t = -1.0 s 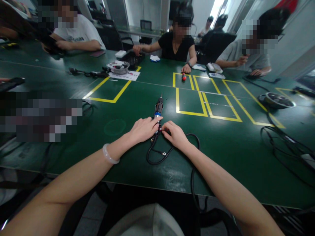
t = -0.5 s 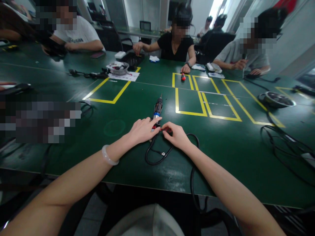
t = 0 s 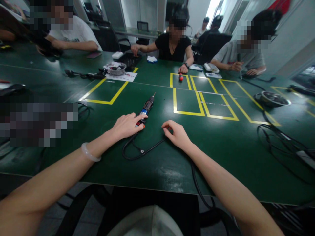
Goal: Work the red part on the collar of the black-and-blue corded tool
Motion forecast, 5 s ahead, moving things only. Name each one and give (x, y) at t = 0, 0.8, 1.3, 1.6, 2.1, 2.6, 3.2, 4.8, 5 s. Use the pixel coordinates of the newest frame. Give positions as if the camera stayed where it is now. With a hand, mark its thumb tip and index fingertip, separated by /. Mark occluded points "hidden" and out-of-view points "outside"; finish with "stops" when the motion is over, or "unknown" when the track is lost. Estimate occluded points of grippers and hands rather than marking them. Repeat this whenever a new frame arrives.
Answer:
black-and-blue corded electric screwdriver: (144, 113) (129, 108) (119, 105) (137, 110) (159, 116) (160, 115) (159, 115) (138, 108) (128, 104)
right hand: (165, 130)/(163, 129) (164, 131)/(162, 132) (164, 130)/(162, 131) (162, 133)/(160, 131) (167, 133)/(166, 131) (171, 131)/(170, 130) (168, 131)/(164, 132) stops

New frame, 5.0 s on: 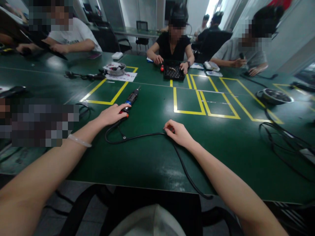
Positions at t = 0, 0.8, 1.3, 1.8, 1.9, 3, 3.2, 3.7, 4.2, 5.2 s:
black-and-blue corded electric screwdriver: (128, 104) (134, 107) (138, 109) (158, 112) (158, 113) (158, 114) (158, 115) (158, 114) (157, 114) (121, 100)

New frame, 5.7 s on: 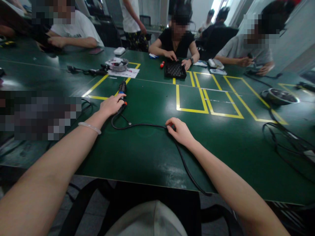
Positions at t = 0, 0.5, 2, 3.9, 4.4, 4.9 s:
black-and-blue corded electric screwdriver: (121, 94) (121, 94) (159, 112) (123, 96) stops
left hand: (123, 100)/(124, 96) (123, 101)/(125, 97) (161, 122)/(164, 117) (125, 105)/(126, 100) unknown
right hand: (169, 127)/(166, 127) (168, 128)/(166, 128) (175, 127)/(173, 125) (172, 125)/(169, 123) stops

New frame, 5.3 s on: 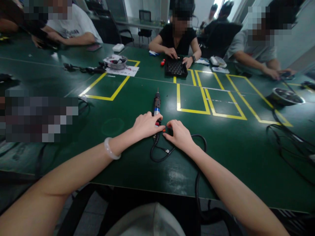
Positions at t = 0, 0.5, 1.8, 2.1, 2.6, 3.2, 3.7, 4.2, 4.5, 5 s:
black-and-blue corded electric screwdriver: (157, 111) (161, 113) (160, 113) (160, 114) (160, 114) (155, 112) (131, 101) (111, 92) (115, 94) (151, 109)
left hand: (164, 127)/(160, 119) (162, 123)/(165, 116) (162, 123)/(165, 116) (161, 123)/(165, 116) (163, 124)/(165, 116) (154, 126)/(157, 118) unknown
right hand: (166, 133)/(167, 129) (173, 129)/(172, 129) (166, 130)/(164, 130) (166, 130)/(164, 131) (166, 130)/(163, 131) (171, 126)/(169, 127) (173, 125)/(170, 125) (171, 126)/(169, 127) (171, 126)/(168, 127) (167, 132)/(166, 128)

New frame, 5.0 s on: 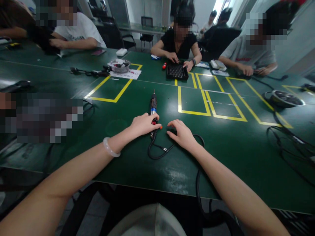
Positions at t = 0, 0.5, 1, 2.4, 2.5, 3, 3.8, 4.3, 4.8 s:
black-and-blue corded electric screwdriver: (154, 111) (164, 115) (164, 115) (153, 110) (147, 108) (119, 94) (125, 98) (158, 113) (162, 115)
left hand: (162, 125)/(158, 120) (167, 125)/(168, 118) (166, 124)/(168, 117) (150, 121)/(154, 114) (145, 118)/(148, 111) (120, 101)/(121, 96) (131, 108)/(128, 105) (166, 126)/(163, 120) (166, 128)/(167, 121)
right hand: (169, 132)/(168, 129) (175, 133)/(174, 131) (171, 131)/(172, 131) (177, 125)/(176, 125) (177, 124)/(176, 125) (177, 125)/(176, 126) (177, 125)/(175, 125) (173, 131)/(170, 125) (176, 129)/(171, 129)

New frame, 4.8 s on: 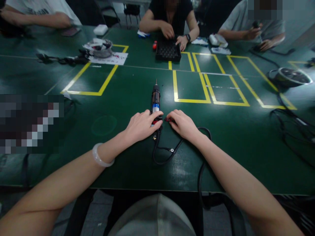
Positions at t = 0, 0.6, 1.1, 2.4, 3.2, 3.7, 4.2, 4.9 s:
black-and-blue corded electric screwdriver: (156, 107) (156, 107) (156, 107) (155, 107) (138, 102) (105, 87) (120, 93) (145, 103)
left hand: (161, 121)/(161, 113) (158, 119)/(162, 112) (159, 119)/(161, 112) (160, 121)/(161, 112) (137, 117)/(140, 108) (110, 99)/(109, 92) unknown
right hand: (172, 122)/(167, 121) (168, 126)/(165, 127) (167, 124)/(163, 126) (166, 125)/(163, 125) (170, 121)/(167, 121) (169, 122)/(167, 123) (168, 123)/(166, 124) (167, 125)/(163, 121)

